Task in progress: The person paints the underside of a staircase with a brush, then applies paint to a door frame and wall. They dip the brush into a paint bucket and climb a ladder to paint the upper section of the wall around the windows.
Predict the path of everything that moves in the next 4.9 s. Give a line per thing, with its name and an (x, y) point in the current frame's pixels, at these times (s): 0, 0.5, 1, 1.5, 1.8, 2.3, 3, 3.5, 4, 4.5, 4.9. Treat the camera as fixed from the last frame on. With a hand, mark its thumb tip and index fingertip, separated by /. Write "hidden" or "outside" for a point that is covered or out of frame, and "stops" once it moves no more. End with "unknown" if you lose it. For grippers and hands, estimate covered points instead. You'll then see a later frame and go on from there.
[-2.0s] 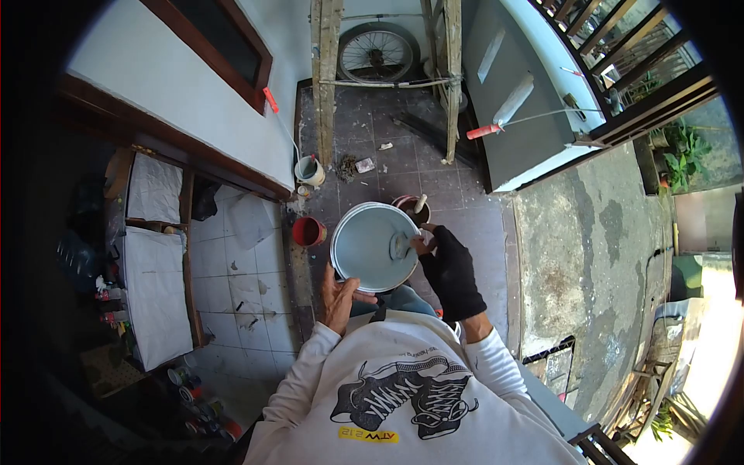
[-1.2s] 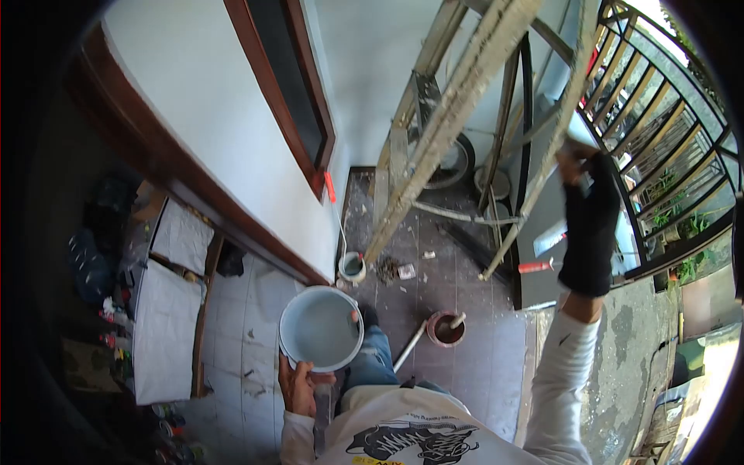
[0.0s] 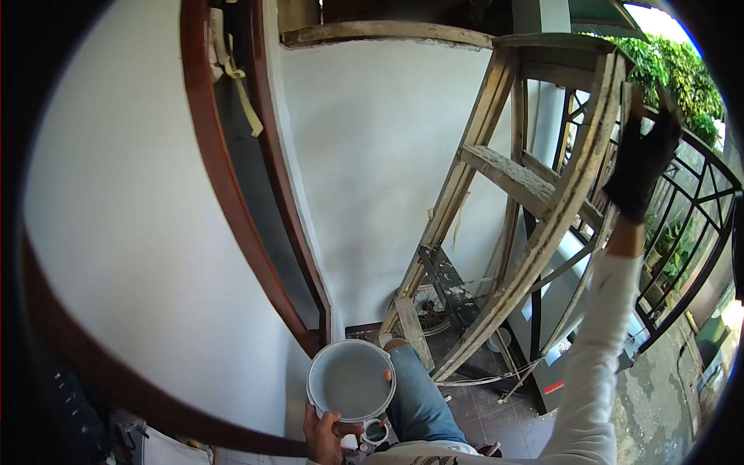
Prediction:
white paint bucket with yellow label: (351, 381) (357, 233) (369, 158) (383, 126) (392, 117) (418, 63) (437, 31) (438, 37) (443, 43) (454, 39) (455, 43)
wide flat paintbrush: (387, 375) (381, 232) (393, 164) (396, 144) (405, 135) (434, 72) (456, 25) (458, 28) hidden hidden hidden
left hand: (334, 414)/(323, 392) (345, 242)/(340, 236) (353, 158)/(347, 163) (357, 119)/(354, 131) (363, 108)/(361, 120) (392, 49)/(391, 69) (411, 16)/(413, 34) (413, 22)/(413, 35) (424, 33)/(420, 44) (436, 25)/(437, 32) (434, 30)/(438, 37)
right hand: (634, 95)/(658, 82) (614, 99)/(620, 97) (633, 73)/(637, 80) (615, 73)/(617, 70) (603, 76)/(605, 71) (595, 75)/(603, 76) (589, 68)/(606, 74) (475, 33)/(475, 46) (454, 20)/(456, 23) (453, 17)/(453, 20) (452, 22)/(450, 22)

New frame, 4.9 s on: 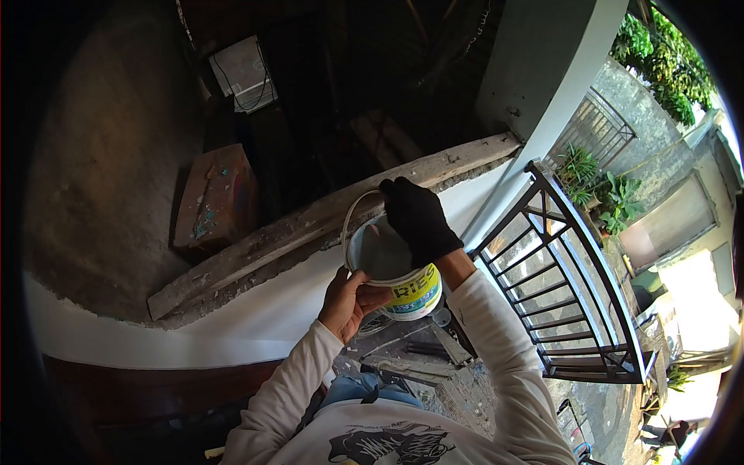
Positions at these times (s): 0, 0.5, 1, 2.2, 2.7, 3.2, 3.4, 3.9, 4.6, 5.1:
left hand: (363, 272)/(368, 268) (368, 277)/(369, 269) (371, 277)/(373, 270) (358, 283)/(343, 279) (285, 230)/(258, 196) (311, 217)/(286, 224) (311, 217)/(286, 222) (311, 215)/(283, 219) (311, 218)/(286, 217) (312, 218)/(286, 213)
right hand: (390, 199)/(385, 187) (391, 208)/(388, 194) (394, 211)/(389, 192) (395, 236)/(398, 227) (399, 248)/(398, 239) (394, 249)/(392, 244) (386, 246)/(394, 240) (398, 252)/(400, 244) (384, 246)/(390, 243) (377, 253)/(383, 235)

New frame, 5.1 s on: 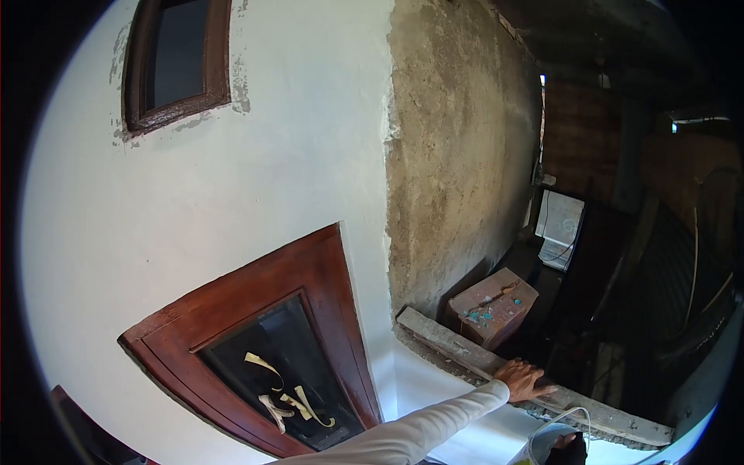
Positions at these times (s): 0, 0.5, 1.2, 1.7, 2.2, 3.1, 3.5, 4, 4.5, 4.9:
left hand: (552, 389)/(538, 371) (551, 390)/(536, 373) (551, 388)/(534, 371) (551, 388)/(534, 371) (555, 389)/(539, 372) (426, 445)/(429, 438) (451, 417)/(458, 406) (517, 385)/(516, 371) (515, 387)/(515, 368) (509, 379)/(509, 363)
right hand: (560, 438)/(570, 433) (562, 439)/(570, 435) (572, 436)/(575, 441) (568, 433)/(572, 437) (571, 451)/(579, 444) (579, 449)/(580, 450) (560, 461)/(574, 451) outside (578, 463)/outside (580, 461)/(579, 462)

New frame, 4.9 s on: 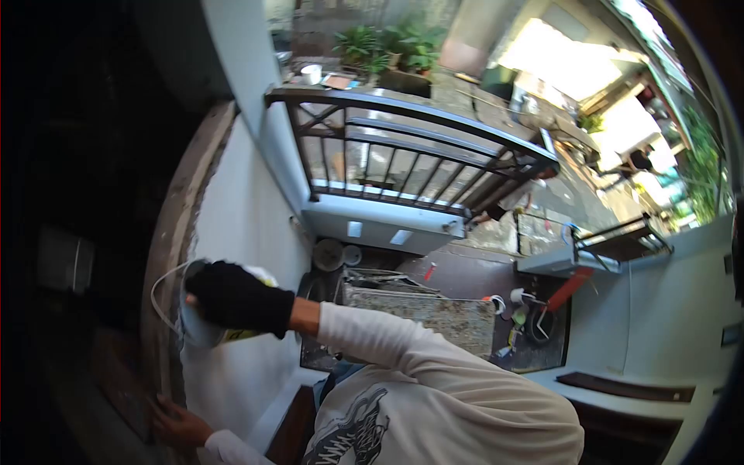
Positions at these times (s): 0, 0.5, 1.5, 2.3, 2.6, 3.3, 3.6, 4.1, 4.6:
wide flat paintbrush: hidden (190, 292) (215, 285) (215, 285) (219, 292) (207, 297) (164, 307) hidden hidden
left hand: (160, 396)/(149, 399) (159, 398)/(144, 396) (159, 399)/(145, 398) (160, 400)/(146, 398) (161, 399)/(146, 399) (164, 403)/(145, 403) outside unknown
right hand: (196, 303)/(201, 296) (192, 275)/(196, 267) (232, 251)/(238, 245) (251, 254)/(253, 265) (253, 261)/(254, 277) (249, 299)/(238, 314) (203, 327)/(190, 311) unknown

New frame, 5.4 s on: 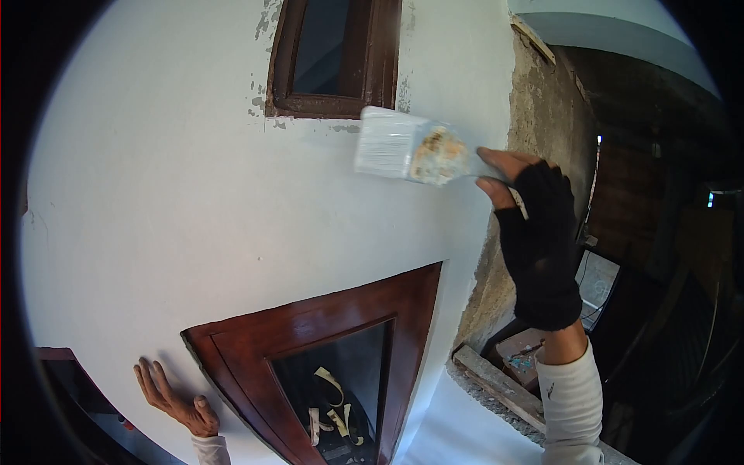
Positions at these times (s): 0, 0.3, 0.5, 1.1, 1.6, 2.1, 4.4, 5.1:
wide flat paintbrush: (428, 153) (366, 151) (381, 152) (387, 153) (455, 161) (440, 153) (459, 94) (470, 102)
right hand: (487, 183)/(488, 153) (434, 170)/(428, 143) (443, 172)/(439, 147) (450, 172)/(446, 146) (499, 184)/(500, 164) (491, 174)/(490, 152) (496, 113)/(494, 96) (501, 123)/(500, 105)

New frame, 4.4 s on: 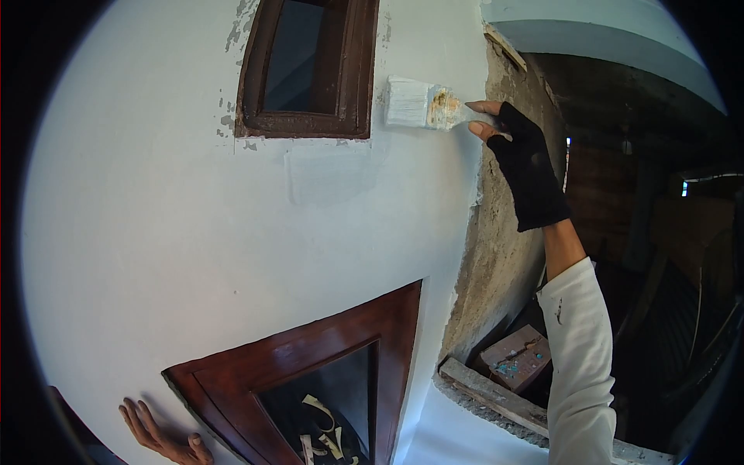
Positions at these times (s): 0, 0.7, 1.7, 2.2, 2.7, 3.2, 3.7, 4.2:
wide flat paintbrush: (437, 107) (447, 115) (437, 44) (425, 56) (425, 73) (423, 94) (421, 117) (419, 139)
right hand: (475, 126)/(472, 108) (480, 136)/(478, 117) (458, 74)/(459, 63) (446, 87)/(449, 77) (445, 105)/(448, 97) (444, 137)/(446, 124) (441, 163)/(442, 148) (438, 189)/(441, 168)

